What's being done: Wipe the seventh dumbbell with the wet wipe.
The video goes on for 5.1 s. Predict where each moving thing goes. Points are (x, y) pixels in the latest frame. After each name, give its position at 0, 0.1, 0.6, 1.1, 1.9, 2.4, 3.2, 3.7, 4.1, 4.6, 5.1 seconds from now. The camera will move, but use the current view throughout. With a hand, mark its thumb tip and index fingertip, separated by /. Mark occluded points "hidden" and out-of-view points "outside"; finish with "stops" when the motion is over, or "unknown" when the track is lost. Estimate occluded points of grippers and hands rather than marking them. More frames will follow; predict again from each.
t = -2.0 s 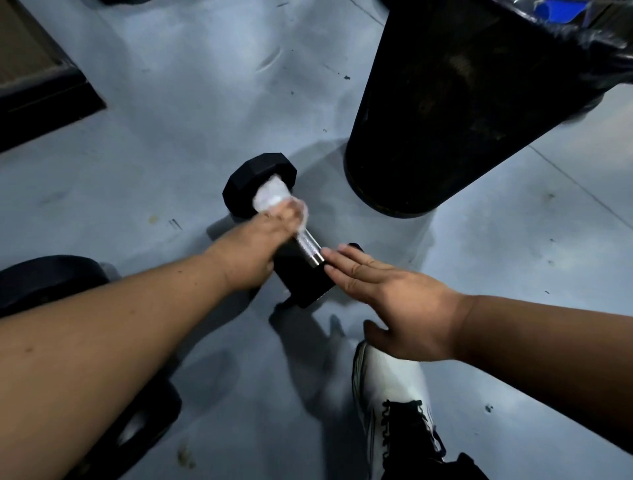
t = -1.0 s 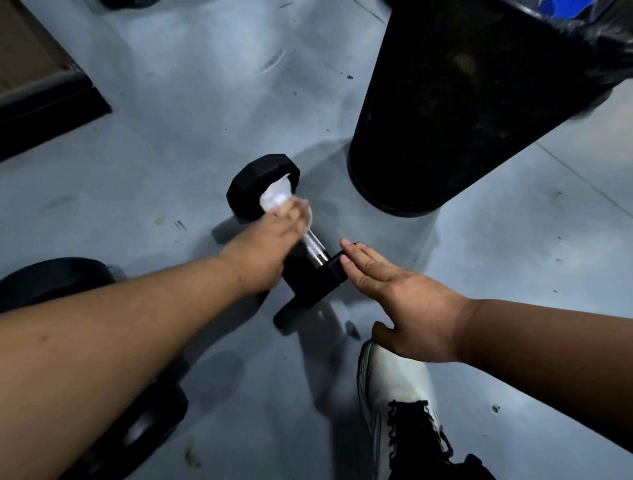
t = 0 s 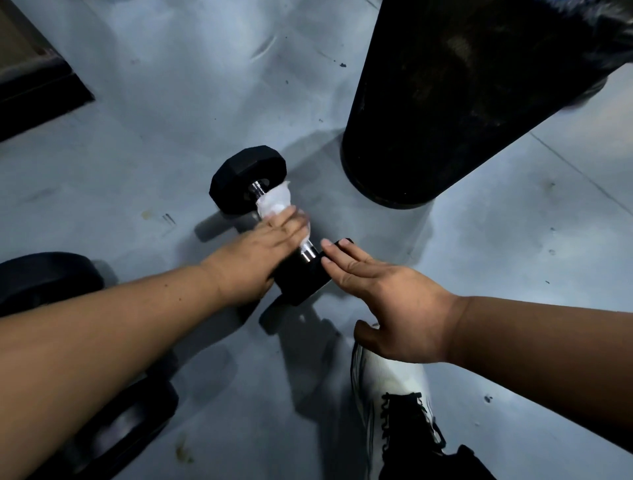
white wet wipe: (279, 207) (287, 227) (286, 222) (259, 194) (278, 226) (266, 245) (265, 240) (267, 240) (260, 236) (247, 255) (250, 251)
small black dumbbell with chrome handle: (284, 222) (276, 226) (269, 230) (271, 232) (267, 231) (249, 241) (247, 240) (246, 240) (244, 241) (222, 255) (225, 253)
left hand: (271, 274)/(307, 228) (271, 289)/(311, 250) (255, 265)/(294, 227) (240, 249)/(275, 200) (262, 285)/(301, 249) (246, 296)/(281, 258) (238, 301)/(282, 256) (239, 301)/(287, 266) (239, 302)/(278, 258) (229, 317)/(265, 277) (222, 315)/(269, 277)
right hand: (359, 326)/(320, 255) (356, 337)/(309, 271) (353, 342)/(298, 280) (354, 343)/(298, 281) (347, 340)/(313, 259) (329, 366)/(278, 290) (335, 365)/(279, 295) (341, 349)/(300, 271) (335, 356)/(294, 276) (313, 388)/(256, 309) (320, 380)/(258, 310)

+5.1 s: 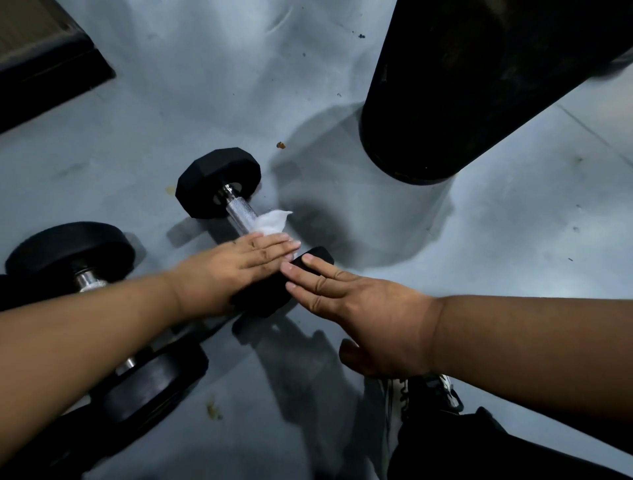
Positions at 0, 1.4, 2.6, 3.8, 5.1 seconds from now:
white wet wipe: (272, 225) (263, 233) (256, 240) (224, 242) (200, 233)
small black dumbbell with chrome handle: (249, 224) (237, 233) (230, 237) (213, 252) (207, 261)
left hand: (245, 286)/(291, 249) (237, 274)/(276, 252) (219, 309)/(271, 264) (184, 297)/(242, 266) (176, 287)/(226, 267)
right hand: (343, 345)/(284, 278) (333, 354)/(276, 284) (336, 340)/(286, 268) (313, 364)/(242, 309) (312, 375)/(241, 310)

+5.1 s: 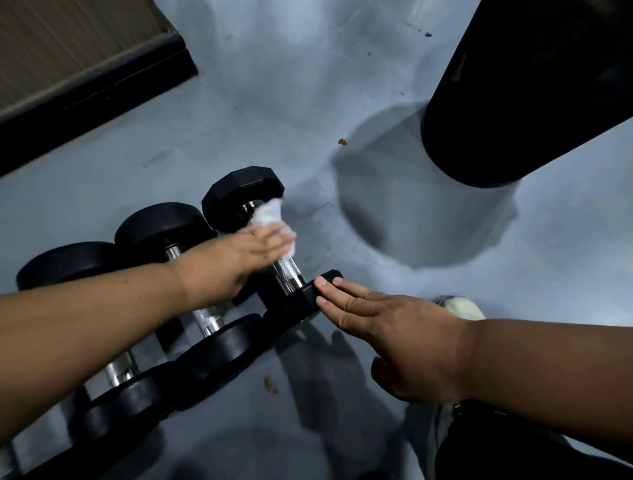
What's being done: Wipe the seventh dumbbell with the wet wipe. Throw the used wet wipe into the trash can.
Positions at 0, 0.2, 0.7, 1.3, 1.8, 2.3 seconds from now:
white wet wipe: (271, 219) (274, 215) (283, 230) (283, 204) hidden hidden
left hand: (247, 267)/(292, 252) (238, 255)/(284, 237) (259, 250)/(289, 237) (254, 219)/(285, 198) unknown
right hand: (374, 359)/(312, 291) (378, 356)/(313, 291) (390, 331)/(332, 277) (300, 254)/(282, 179) unknown

